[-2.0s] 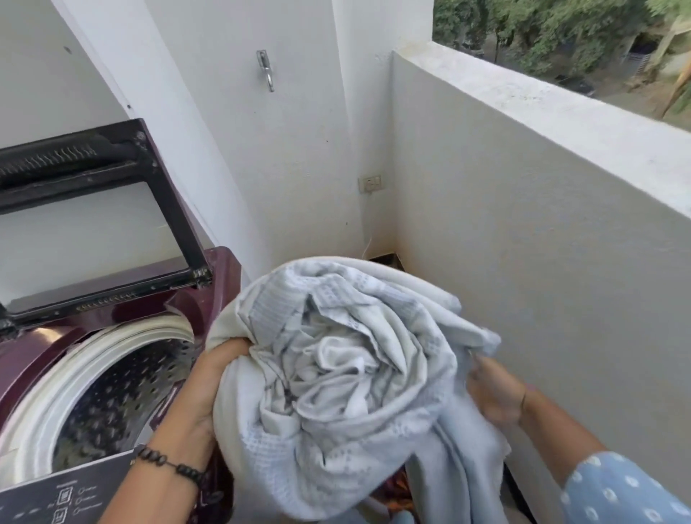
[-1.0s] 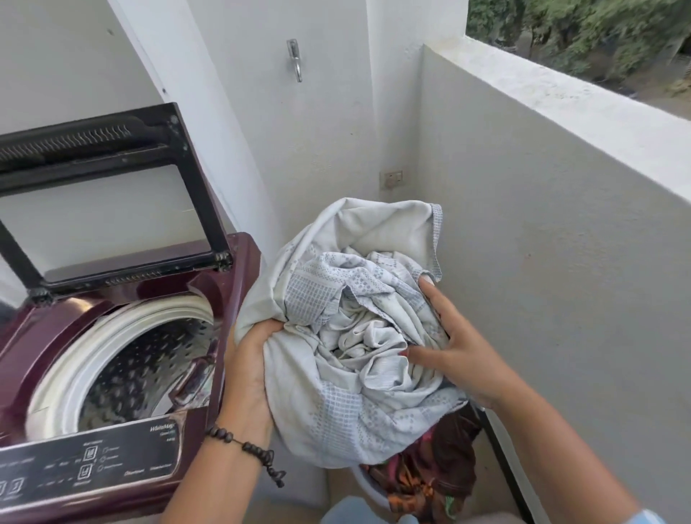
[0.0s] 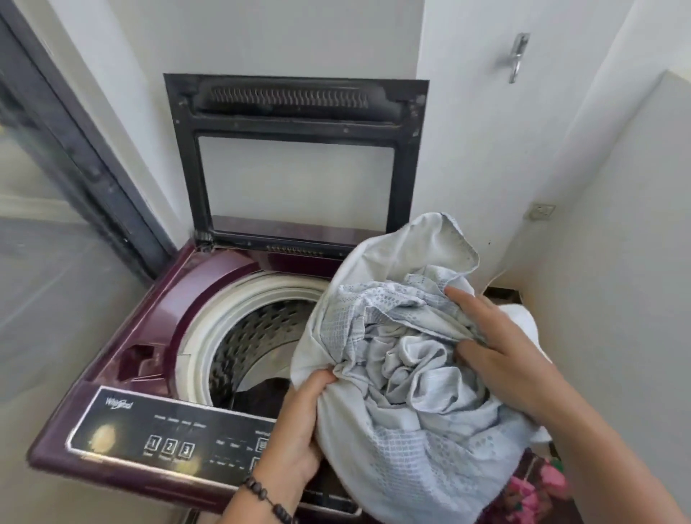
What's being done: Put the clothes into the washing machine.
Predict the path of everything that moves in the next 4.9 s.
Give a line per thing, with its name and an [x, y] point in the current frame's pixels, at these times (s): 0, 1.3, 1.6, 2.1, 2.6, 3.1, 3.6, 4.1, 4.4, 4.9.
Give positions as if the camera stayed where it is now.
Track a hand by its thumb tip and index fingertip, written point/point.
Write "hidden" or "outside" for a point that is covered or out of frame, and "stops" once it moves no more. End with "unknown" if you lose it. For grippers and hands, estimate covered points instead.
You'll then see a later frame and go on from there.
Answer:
light grey patterned sheet: [410, 373] [306, 360] [301, 359] [309, 334] [317, 327] stops
brown and pink floral blanket: [534, 492] [534, 492] [534, 492] [534, 492] [534, 492] [534, 492] [534, 492] [531, 464] [517, 475] [503, 478]
left hand: [340, 374]/[352, 371] [251, 335]/[260, 331] [285, 316]/[288, 320] [316, 338]/[311, 317] [343, 343]/[345, 308] [443, 370]/[458, 335] [548, 462]/[554, 440] [508, 483]/[501, 470] [502, 489]/[501, 482] [471, 510]/[472, 510]
right hand: [456, 344]/[434, 288] [308, 297]/[320, 292] [303, 327]/[309, 322] [314, 350]/[318, 326] [347, 354]/[349, 319] [437, 375]/[456, 347] [515, 479]/[525, 474] [516, 514]/[529, 512] outside outside

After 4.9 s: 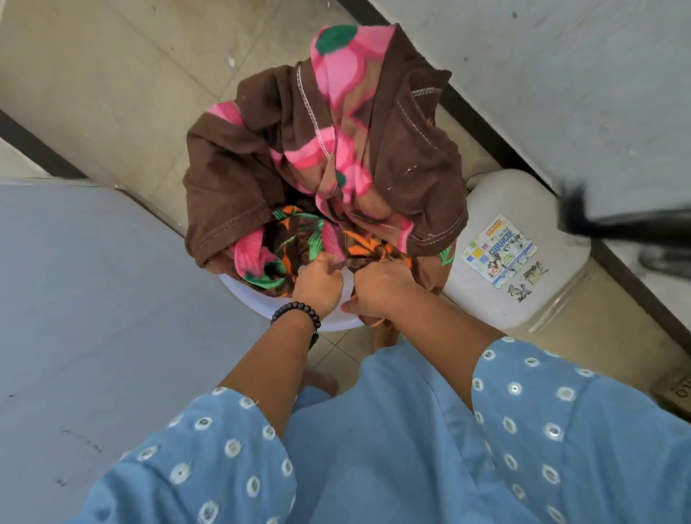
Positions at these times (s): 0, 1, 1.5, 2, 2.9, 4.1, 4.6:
brown and pink floral blanket: [329, 178] [323, 197] hidden hidden hidden hidden hidden
left hand: [331, 272]/[335, 260] [280, 324]/[287, 336] unknown
right hand: [350, 299]/[365, 290] [215, 492]/[213, 500] unknown

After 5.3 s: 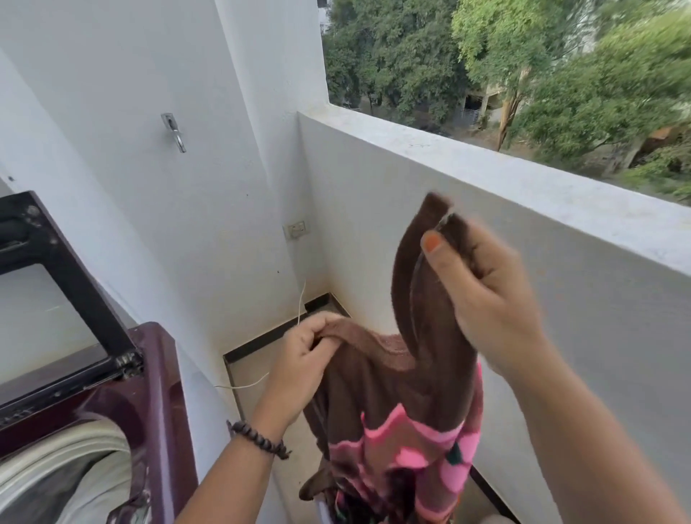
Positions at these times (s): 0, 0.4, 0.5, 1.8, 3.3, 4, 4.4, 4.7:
brown and pink floral blanket: [402, 416] [386, 428] [389, 430] [424, 421] [425, 412] [425, 414] [403, 348] [388, 218]
left hand: [344, 331]/[358, 331] [352, 320]/[355, 308] [367, 338]/[371, 326] [372, 398]/[376, 399] [302, 337]/[320, 334] [424, 349]/[428, 300] [380, 186]/[386, 143] outside
right hand: [427, 239]/[418, 253] [354, 324]/[347, 322] [360, 310]/[351, 323] [440, 291]/[440, 289] [464, 290]/[464, 244] [390, 286]/[438, 222] [371, 358]/[391, 246] [370, 181]/[377, 131]

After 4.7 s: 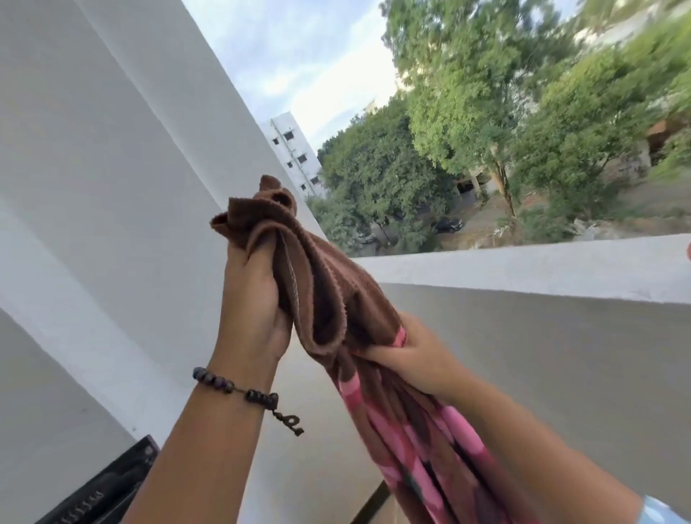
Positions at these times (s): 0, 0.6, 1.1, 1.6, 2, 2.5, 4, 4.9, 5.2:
brown and pink floral blanket: [373, 378] [205, 292] [66, 365] outside outside outside outside outside outside
left hand: [272, 223]/[273, 195] outside outside outside outside/[20, 445] outside/[89, 509] outside outside outside
right hand: [357, 352]/[349, 322] [146, 159]/[161, 167] outside outside/[2, 471] outside/[108, 497] outside/[256, 458] outside outside outside

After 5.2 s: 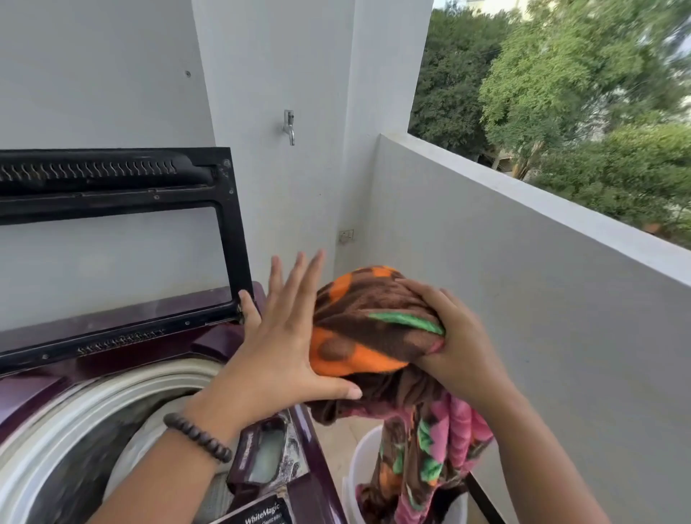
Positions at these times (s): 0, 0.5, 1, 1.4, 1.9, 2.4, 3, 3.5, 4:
brown and pink floral blanket: [383, 357] [379, 341] [388, 331] [392, 350] [362, 341] [372, 328] [367, 359] [340, 269] [357, 261]
left hand: [368, 395]/[317, 248] [349, 300]/[336, 251] [370, 339]/[332, 286] [382, 407]/[334, 250] [337, 304]/[317, 256] [364, 363]/[315, 305] [364, 347]/[327, 261] [278, 214]/[241, 174] [270, 216]/[233, 173]
right hand: [399, 343]/[394, 284] [421, 387]/[442, 271] [411, 365]/[413, 315] [403, 350]/[396, 283] [414, 392]/[435, 277] [388, 344]/[407, 298] [381, 331]/[387, 262] [397, 379]/[398, 306] [468, 287]/[467, 244]

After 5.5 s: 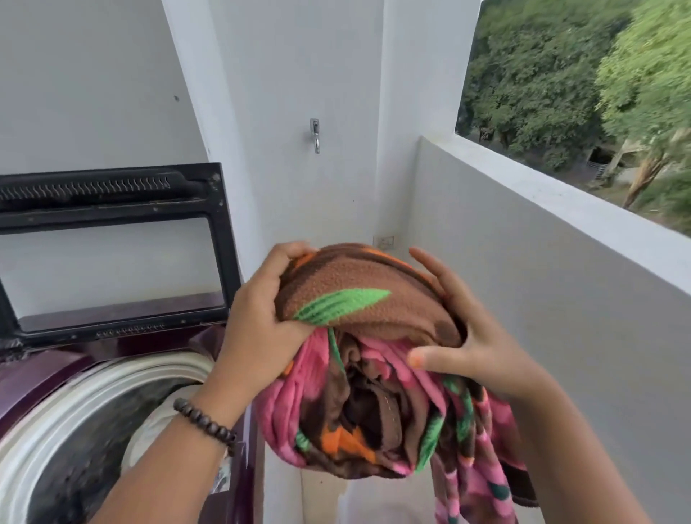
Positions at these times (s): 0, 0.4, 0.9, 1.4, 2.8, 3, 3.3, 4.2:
brown and pink floral blanket: [365, 362] [367, 301] [403, 347] [385, 360] [206, 418] [169, 426] [147, 430] [112, 460]
left hand: [329, 309]/[324, 254] [295, 278]/[259, 246] [379, 393]/[315, 274] [350, 329]/[332, 279] [159, 475]/[127, 434] [108, 482]/[114, 459] [81, 473]/[83, 482] [61, 452]/[68, 431]
right hand: [406, 364]/[410, 257] [447, 366]/[424, 304] [433, 335]/[425, 275] [430, 382]/[433, 276] [238, 428]/[267, 366] [197, 419]/[214, 357] [172, 401]/[191, 363] [141, 453]/[168, 430]

